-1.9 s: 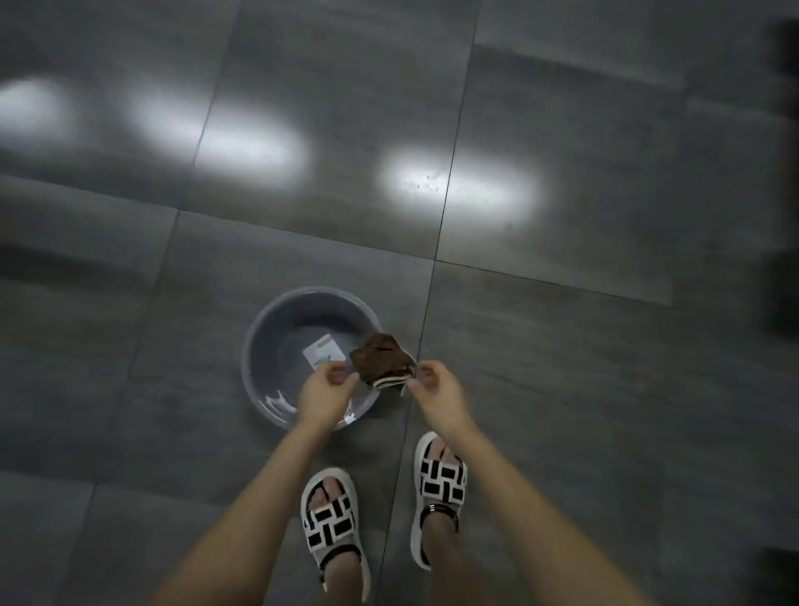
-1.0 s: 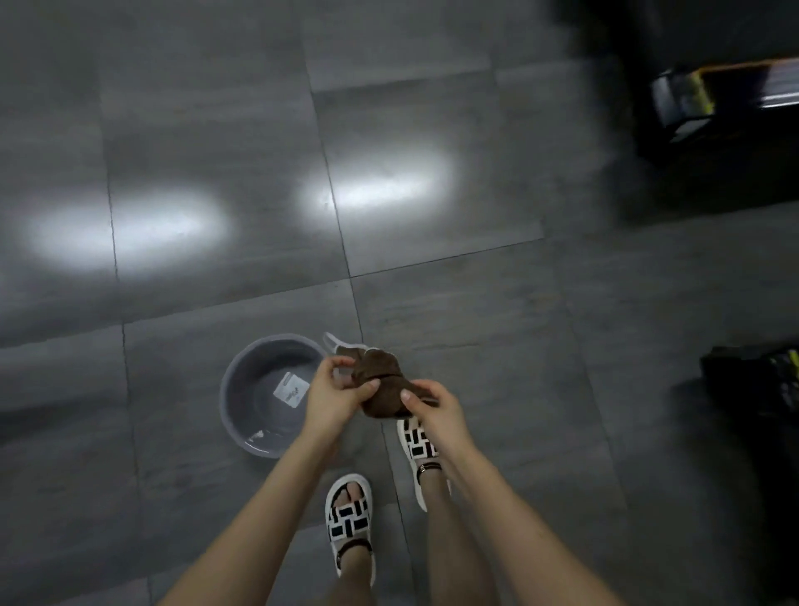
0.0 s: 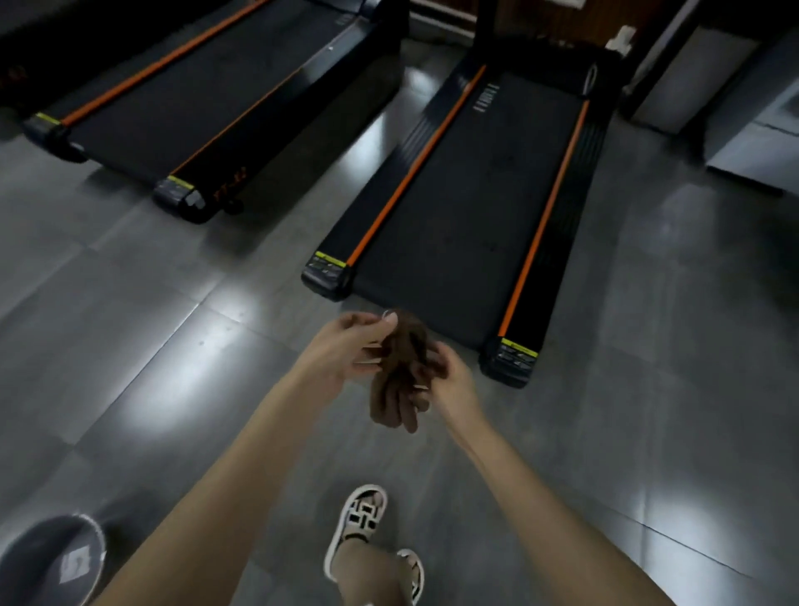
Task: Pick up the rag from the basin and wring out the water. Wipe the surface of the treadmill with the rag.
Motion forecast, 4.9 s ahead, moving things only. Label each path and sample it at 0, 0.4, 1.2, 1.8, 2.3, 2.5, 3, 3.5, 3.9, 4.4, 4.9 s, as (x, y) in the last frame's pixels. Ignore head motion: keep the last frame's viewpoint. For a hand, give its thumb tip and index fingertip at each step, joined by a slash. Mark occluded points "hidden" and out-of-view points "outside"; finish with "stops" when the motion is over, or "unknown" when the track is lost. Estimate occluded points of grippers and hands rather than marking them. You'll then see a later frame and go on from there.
brown rag with white trim: (401, 372) (611, 284) (688, 154) (592, 145) (574, 115) (565, 118) (553, 127) (551, 124) (565, 108) (562, 103) (568, 98)
left hand: (395, 319)/(387, 326) (467, 247)/(471, 247) (618, 157)/(621, 166) (551, 199)/(548, 204) (545, 165)/(541, 167) (549, 149)/(546, 151) (545, 138)/(539, 137) (538, 122)/(532, 120) (547, 112)/(539, 109) (543, 108)/(533, 104) (536, 103)/(526, 100)
right hand: (416, 371)/(414, 346) (628, 268)/(622, 251) (692, 134)/(681, 129) (595, 128)/(589, 126) (578, 98)/(572, 98) (567, 109)/(561, 105) (554, 134)/(541, 127) (550, 124)/(542, 119) (565, 109)/(554, 102) (563, 107)/(555, 105) (570, 105)/(556, 100)

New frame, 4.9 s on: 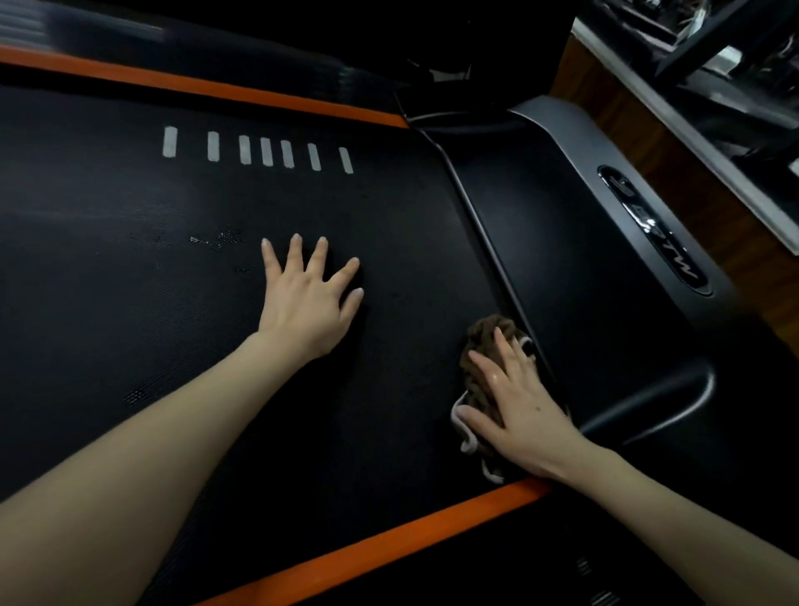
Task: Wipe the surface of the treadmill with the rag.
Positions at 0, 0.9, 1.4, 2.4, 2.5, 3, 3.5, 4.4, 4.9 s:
brown rag with white trim: (492, 381) (448, 262) (434, 232) (411, 182) (402, 181) (382, 170) (384, 185) (426, 237) (455, 280)
left hand: (362, 286)/(356, 250) (348, 261)/(339, 228) (341, 253)/(332, 218) (305, 206)/(300, 176) (306, 204)/(301, 176) (305, 202)/(302, 172) (302, 200)/(300, 171) (311, 235)/(308, 205) (303, 292)/(296, 253)
right hand: (458, 413)/(466, 345) (420, 251)/(432, 227) (411, 218)/(418, 196) (387, 165)/(400, 147) (374, 158)/(387, 142) (358, 139)/(372, 124) (360, 165)/(362, 145) (408, 221)/(413, 201) (432, 264)/(440, 238)

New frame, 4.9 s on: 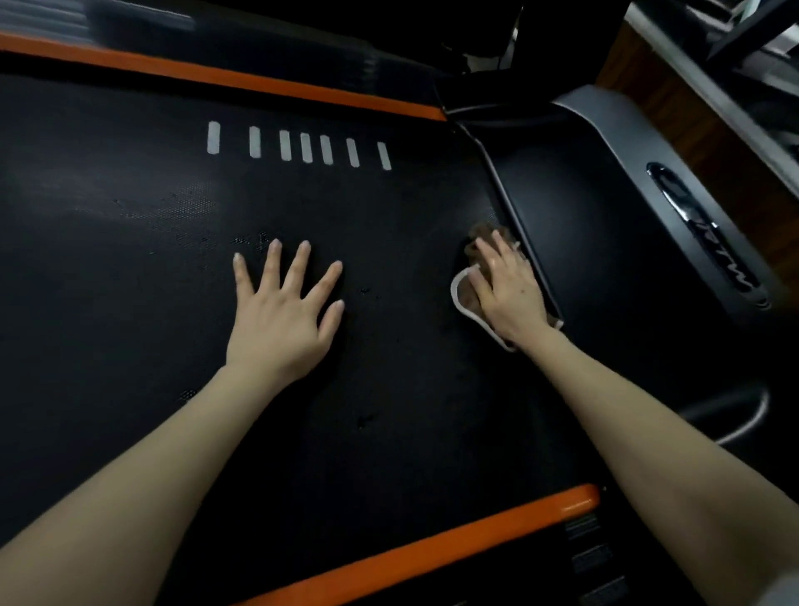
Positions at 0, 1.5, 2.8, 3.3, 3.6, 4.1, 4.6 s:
brown rag with white trim: (491, 285) (403, 427) (385, 223) (343, 247) (372, 186) (327, 209) (322, 181)
left hand: (343, 297)/(335, 256) (336, 300)/(333, 258) (284, 246)/(276, 208) (284, 245)/(277, 207) (257, 210)/(244, 175) (236, 203)/(221, 172) (235, 203)/(220, 173)
right hand: (469, 267)/(477, 240) (380, 477)/(361, 405) (354, 209)/(358, 178) (320, 251)/(310, 214) (343, 169)/(347, 139) (297, 207)/(288, 172) (291, 172)/(286, 140)

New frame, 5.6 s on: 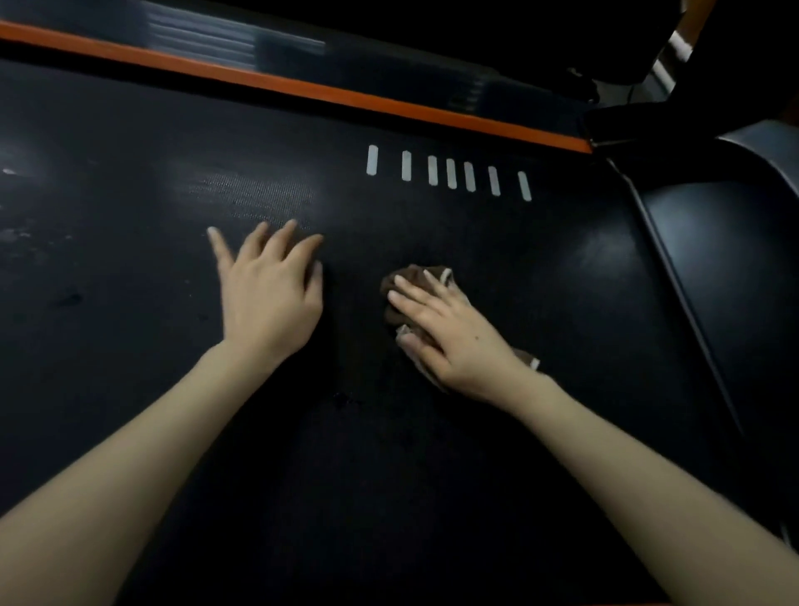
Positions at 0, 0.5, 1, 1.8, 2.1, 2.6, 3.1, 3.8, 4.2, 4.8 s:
brown rag with white trim: (431, 324) (417, 385) (385, 457) (448, 383) (338, 457) (390, 314) (343, 335) (386, 262) (428, 238) (428, 204)
left hand: (319, 264)/(314, 241) (278, 342)/(273, 303) (276, 341)/(273, 298) (272, 341)/(274, 296) (271, 341)/(275, 297) (257, 287)/(257, 253) (259, 275)/(257, 244) (259, 277)/(258, 249) (266, 220)/(264, 194) (269, 222)/(268, 198)
right hand: (401, 334)/(389, 293) (380, 399)/(375, 348) (340, 475)/(343, 405) (415, 348)/(436, 307) (295, 480)/(300, 406) (344, 308)/(367, 256) (304, 357)/(303, 305) (363, 253)/(363, 220) (400, 211)/(407, 183) (395, 185)/(401, 160)

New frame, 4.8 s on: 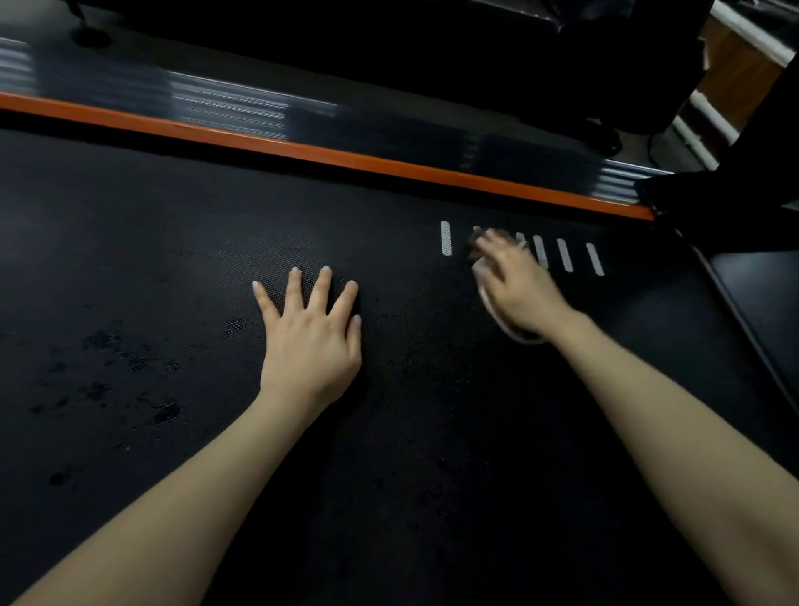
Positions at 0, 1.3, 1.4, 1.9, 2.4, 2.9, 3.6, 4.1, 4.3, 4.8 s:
brown rag with white trim: (504, 281) (493, 239) (469, 237) (481, 278) (486, 430) (447, 546) outside (423, 431) (366, 499) (364, 373)
left hand: (358, 313)/(348, 281) (358, 315)/(346, 288) (358, 314)/(346, 286) (357, 312)/(347, 279) (350, 312)/(348, 277) (287, 514)/(292, 448) (283, 519)/(290, 450) (215, 460)/(213, 396) (222, 438)/(221, 375) (246, 420)/(246, 373)
right hand: (471, 263)/(474, 236) (463, 215)/(471, 200) (438, 217)/(443, 201) (448, 265)/(446, 235) (456, 433)/(444, 382) (414, 561)/(402, 479) outside/(430, 586) (379, 414)/(386, 363) (315, 511)/(321, 437) (317, 356)/(331, 314)

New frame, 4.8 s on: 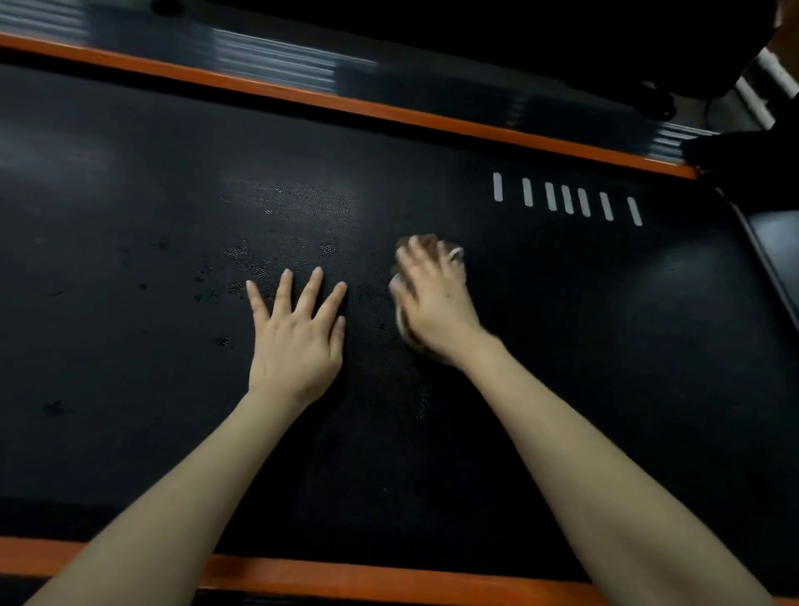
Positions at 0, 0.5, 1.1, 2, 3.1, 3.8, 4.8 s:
brown rag with white trim: (428, 292) (487, 278) (423, 281) (395, 207) (413, 246) (466, 373) (362, 468)
left hand: (343, 315)/(337, 286) (343, 298)/(335, 274) (358, 253)/(352, 226) (360, 254)/(351, 233) (357, 253)/(352, 227) (326, 293)/(327, 267) (233, 356)/(233, 314)
right hand: (393, 275)/(401, 245) (458, 250)/(466, 221) (394, 285)/(383, 252) (364, 192)/(366, 170) (388, 245)/(383, 215) (440, 389)/(432, 341) (340, 514)/(315, 450)

